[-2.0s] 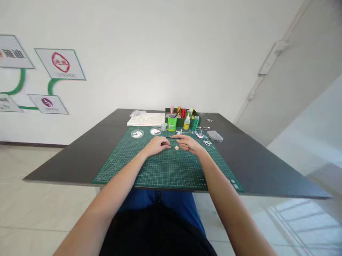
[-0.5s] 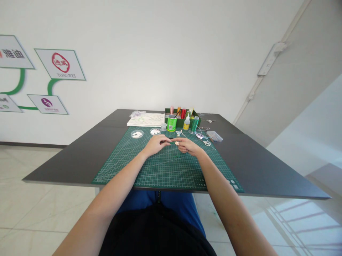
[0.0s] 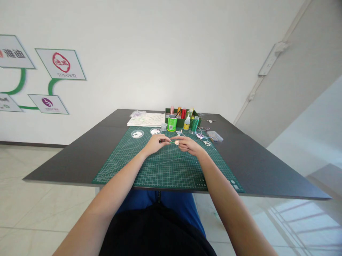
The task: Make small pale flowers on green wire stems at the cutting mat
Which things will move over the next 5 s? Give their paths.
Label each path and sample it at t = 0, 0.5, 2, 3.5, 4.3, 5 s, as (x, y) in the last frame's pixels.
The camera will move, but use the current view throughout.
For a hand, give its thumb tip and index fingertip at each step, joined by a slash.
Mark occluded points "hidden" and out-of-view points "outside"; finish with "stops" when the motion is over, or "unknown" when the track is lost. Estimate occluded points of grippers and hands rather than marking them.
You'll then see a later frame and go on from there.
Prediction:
small pale flower on green wire stem: (175, 142) (173, 139) (155, 122) (171, 134) (169, 131) (167, 130)
left hand: (171, 143)/(171, 143) (169, 141)/(169, 140) (155, 128)/(154, 126) (169, 138)/(169, 137) (167, 136)/(166, 134) (166, 135)/(165, 133)
right hand: (176, 142)/(171, 140) (176, 139)/(177, 141) (182, 135)/(183, 139) (167, 147)/(165, 137) (172, 138)/(167, 138) (172, 141)/(167, 141)

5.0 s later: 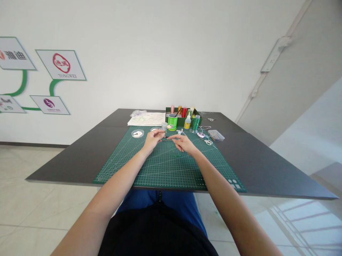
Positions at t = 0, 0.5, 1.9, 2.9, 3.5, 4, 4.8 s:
small pale flower on green wire stem: (167, 129) (166, 130) (165, 134) (172, 146) (176, 152) (178, 151) (179, 145)
left hand: (166, 134)/(165, 132) (164, 135)/(164, 133) (160, 137)/(162, 136) (167, 146)/(169, 146) (171, 152)/(173, 152) (174, 152)/(175, 151) (176, 147)/(174, 146)
right hand: (172, 140)/(167, 140) (171, 142)/(166, 143) (170, 148)/(164, 150) (174, 141)/(169, 141) (176, 137)/(171, 136) (178, 135)/(173, 133) (177, 136)/(174, 136)

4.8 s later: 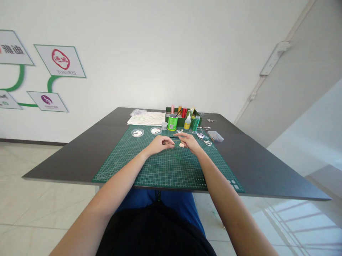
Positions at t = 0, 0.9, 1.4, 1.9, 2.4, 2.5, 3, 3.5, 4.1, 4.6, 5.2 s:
small pale flower on green wire stem: (179, 145) (173, 133) (171, 131) (168, 128) (165, 126) (165, 126) (163, 126) (163, 127) (162, 126) (155, 122) (155, 122)
left hand: (176, 147)/(174, 146) (170, 137)/(168, 136) (168, 135)/(167, 133) (166, 132)/(165, 131) (164, 132)/(163, 129) (163, 131)/(163, 129) (162, 130)/(161, 129) (161, 132)/(161, 130) (161, 132)/(161, 128) (156, 129)/(155, 126) (156, 129)/(155, 126)
right hand: (178, 137)/(174, 136) (175, 142)/(171, 142) (175, 142)/(170, 142) (174, 143)/(170, 143) (174, 143)/(171, 144) (174, 143)/(170, 145) (174, 144)/(171, 146) (174, 145)/(171, 148) (175, 147)/(171, 148) (184, 134)/(181, 132) (198, 127)/(198, 126)

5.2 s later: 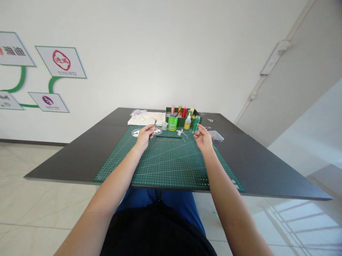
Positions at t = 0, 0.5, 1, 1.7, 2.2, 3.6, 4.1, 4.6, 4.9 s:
small pale flower on green wire stem: (156, 122) (155, 122) (152, 121) (150, 122) (154, 123) (171, 132) (171, 132) stops
left hand: (156, 129)/(155, 126) (155, 129)/(155, 126) (153, 128)/(152, 125) (152, 128)/(151, 125) (154, 129)/(153, 126) (168, 137)/(168, 135) (167, 138)/(168, 135) (164, 137)/(165, 135) (164, 138)/(165, 135)
right hand: (198, 127)/(198, 126) (203, 125)/(205, 123) (211, 125)/(213, 123) (226, 130)/(231, 129) (224, 138)/(231, 133) (171, 145)/(169, 131) (170, 143)/(166, 139) (171, 143)/(166, 142) (171, 145)/(166, 145)

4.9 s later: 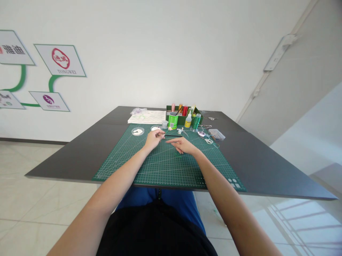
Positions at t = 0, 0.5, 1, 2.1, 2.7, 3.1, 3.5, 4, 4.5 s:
small pale flower on green wire stem: (168, 130) (166, 130) (169, 138) (178, 148) (179, 145) (177, 142) (175, 136) (173, 132) (171, 131)
left hand: (164, 136)/(165, 133) (163, 136)/(164, 133) (163, 140)/(166, 140) (172, 148)/(174, 148) (173, 146)/(173, 145) (172, 143)/(172, 143) (170, 139)/(170, 138) (167, 136)/(167, 135) (166, 135)/(168, 133)
right hand: (171, 144)/(166, 143) (171, 144)/(166, 144) (171, 144)/(165, 143) (180, 132)/(175, 132) (177, 135)/(174, 135) (177, 137)/(173, 138) (175, 137)/(174, 139) (176, 139)/(172, 140) (176, 141)/(173, 142)

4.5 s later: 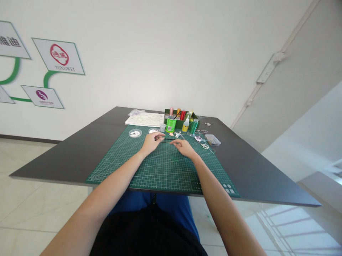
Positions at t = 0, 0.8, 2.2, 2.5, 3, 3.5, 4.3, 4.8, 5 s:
small pale flower on green wire stem: (169, 134) (167, 133) (164, 132) (164, 132) (164, 134) (168, 142) (174, 149) stops
left hand: (163, 138)/(166, 136) (162, 137)/(164, 136) (160, 137)/(161, 134) (159, 137)/(161, 134) (158, 138)/(161, 136) (162, 144)/(163, 144) (168, 150)/(169, 150) stops
right hand: (174, 144)/(170, 145) (175, 145)/(171, 145) (174, 147)/(170, 148) (173, 148)/(169, 151) (172, 152)/(167, 153) (173, 150)/(166, 150) (176, 140)/(170, 138) (176, 141)/(170, 139) (176, 143)/(170, 142)

